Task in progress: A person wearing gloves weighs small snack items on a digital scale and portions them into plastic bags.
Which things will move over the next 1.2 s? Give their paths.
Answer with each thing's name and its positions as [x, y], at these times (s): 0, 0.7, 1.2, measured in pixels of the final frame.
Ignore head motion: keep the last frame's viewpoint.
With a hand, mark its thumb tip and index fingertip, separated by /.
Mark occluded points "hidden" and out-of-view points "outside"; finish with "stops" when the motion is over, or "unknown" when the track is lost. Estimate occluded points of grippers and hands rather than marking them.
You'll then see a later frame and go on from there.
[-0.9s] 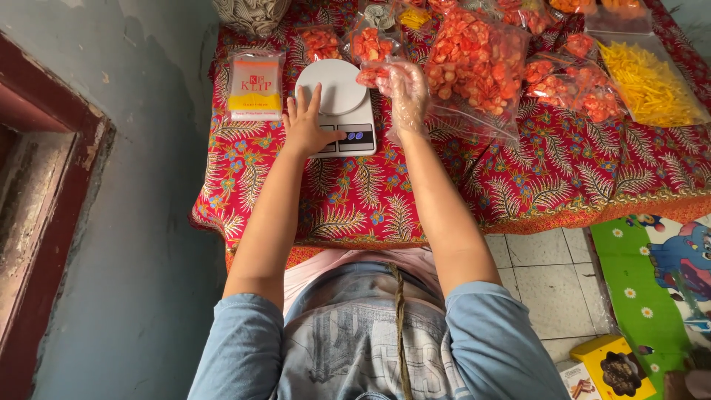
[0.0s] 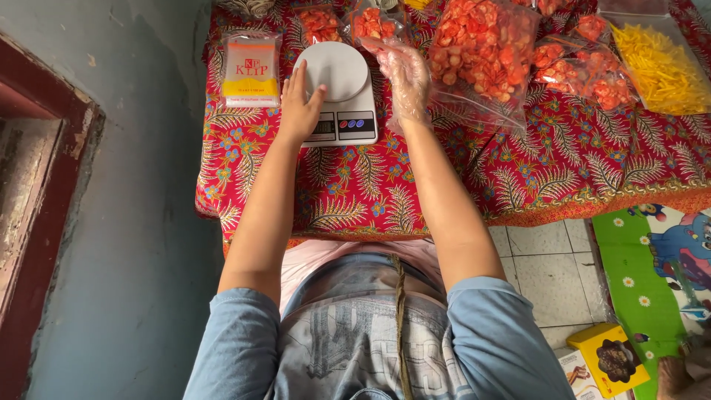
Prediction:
small clear bag of orange chips: [378, 49] [341, 71] [337, 70]
left hand: [324, 87]/[305, 63] [298, 72]/[302, 66] [295, 71]/[302, 66]
right hand: [392, 58]/[394, 45] [371, 97]/[357, 59] [351, 79]/[351, 74]

